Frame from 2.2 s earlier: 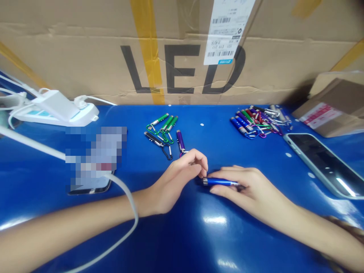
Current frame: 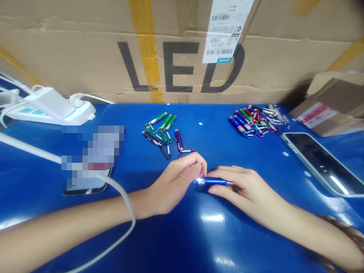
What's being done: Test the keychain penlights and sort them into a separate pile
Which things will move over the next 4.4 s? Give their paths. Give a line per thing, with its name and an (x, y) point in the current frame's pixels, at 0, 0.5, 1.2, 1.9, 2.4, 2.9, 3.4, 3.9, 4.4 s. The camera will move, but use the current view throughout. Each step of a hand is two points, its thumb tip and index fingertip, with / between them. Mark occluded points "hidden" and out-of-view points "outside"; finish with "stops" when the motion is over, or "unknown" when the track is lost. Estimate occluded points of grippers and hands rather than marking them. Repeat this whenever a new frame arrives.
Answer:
blue keychain penlight: (214, 181) (216, 182) (211, 183) (219, 186) (217, 187) (218, 186) (214, 190) (218, 187) (224, 173)
left hand: (202, 161)/(202, 179) (202, 162)/(202, 180) (204, 162)/(204, 179) (206, 164)/(204, 181) (205, 164)/(204, 180) (206, 163)/(204, 179) (205, 165)/(204, 181) (205, 165)/(204, 181) (189, 153)/(194, 157)
right hand: (206, 186)/(202, 185) (207, 189)/(204, 190) (208, 187)/(201, 184) (205, 197)/(206, 190) (206, 197)/(205, 191) (206, 197)/(208, 194) (208, 198)/(205, 196) (206, 197)/(206, 193) (210, 175)/(207, 176)

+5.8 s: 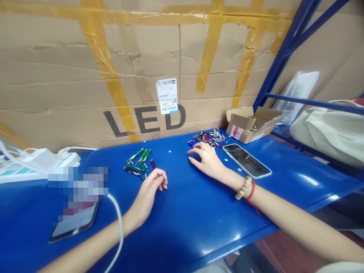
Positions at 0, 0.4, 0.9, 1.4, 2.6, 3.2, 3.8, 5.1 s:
purple keychain penlight: (153, 165) (153, 165) (156, 166) (173, 176) (186, 163) (174, 183) (173, 181) (176, 180)
left hand: (165, 175)/(166, 181) (163, 179)/(166, 169) (162, 177)/(161, 166) (168, 184)/(171, 182) (167, 183)/(170, 179) (167, 185)/(167, 185) (168, 184)/(170, 178) (152, 169)/(163, 170)
right hand: (190, 158)/(188, 154) (179, 176)/(176, 178) (178, 183)/(175, 184) (179, 182)/(175, 179) (186, 158)/(181, 160) (172, 189)/(166, 179) (174, 180)/(166, 184) (177, 184)/(169, 182)

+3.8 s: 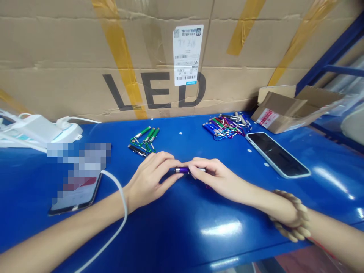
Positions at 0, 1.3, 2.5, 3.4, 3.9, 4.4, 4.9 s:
purple keychain penlight: (187, 170) (187, 166) (191, 176) (188, 175) (190, 176) (187, 174) (189, 179)
left hand: (179, 172)/(182, 166) (161, 152)/(174, 155) (165, 154)/(176, 158) (167, 156)/(177, 159) (168, 156)/(177, 161) stops
right hand: (188, 168)/(176, 172) (190, 173)/(179, 169) (184, 186)/(184, 183) (185, 184)/(179, 179) (184, 186)/(183, 182) (186, 180)/(179, 178) (185, 189)/(182, 185)

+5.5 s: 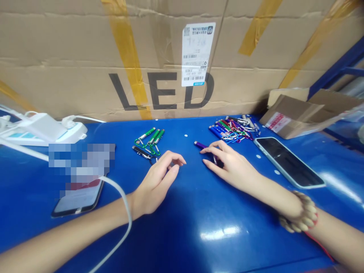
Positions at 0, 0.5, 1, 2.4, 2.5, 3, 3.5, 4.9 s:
purple keychain penlight: (201, 146) (213, 135) stops
green keychain penlight: (159, 136) (159, 136) (161, 137) (171, 151) stops
left hand: (178, 163)/(184, 166) (169, 162)/(170, 150) (172, 165)/(176, 158) (178, 178)/(186, 183) (179, 178)/(185, 182) (179, 178)/(184, 181) (178, 177)/(185, 181) (181, 185)/(195, 178)
right hand: (206, 160)/(201, 153) (210, 150)/(205, 148) (203, 164)/(201, 179) (210, 166)/(223, 182) (208, 168)/(202, 178) (204, 173)/(195, 178) (199, 181)/(194, 174) (202, 173)/(203, 173)

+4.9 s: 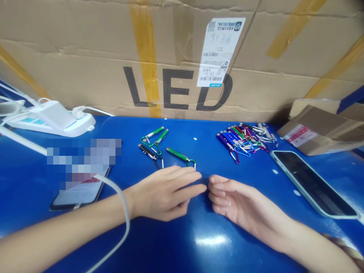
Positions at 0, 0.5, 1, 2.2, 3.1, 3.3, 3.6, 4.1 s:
left hand: (188, 194)/(204, 188) (185, 194)/(211, 189) (185, 194)/(217, 189) (187, 196)/(212, 191) (187, 201)/(201, 203) (187, 201)/(205, 204) (188, 202)/(202, 205) (193, 204)/(203, 206)
right hand: (214, 185)/(215, 185) (218, 184)/(207, 184) (219, 191)/(213, 194) (217, 207)/(207, 193) (214, 210)/(204, 194) stops

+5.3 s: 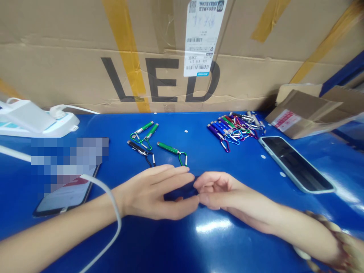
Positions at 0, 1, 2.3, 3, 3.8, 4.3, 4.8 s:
green keychain penlight: (168, 148) (168, 148) (171, 168) (184, 176) (187, 176) stops
left hand: (187, 200)/(199, 199) (187, 200)/(197, 200) (167, 171)/(171, 168) (176, 174)/(180, 176) (178, 176)/(181, 176) stops
right hand: (200, 200)/(194, 187) (200, 201)/(193, 187) (200, 183)/(193, 177) (199, 190)/(192, 177) (199, 191)/(189, 176) (198, 195)/(194, 183) (196, 195)/(198, 186)

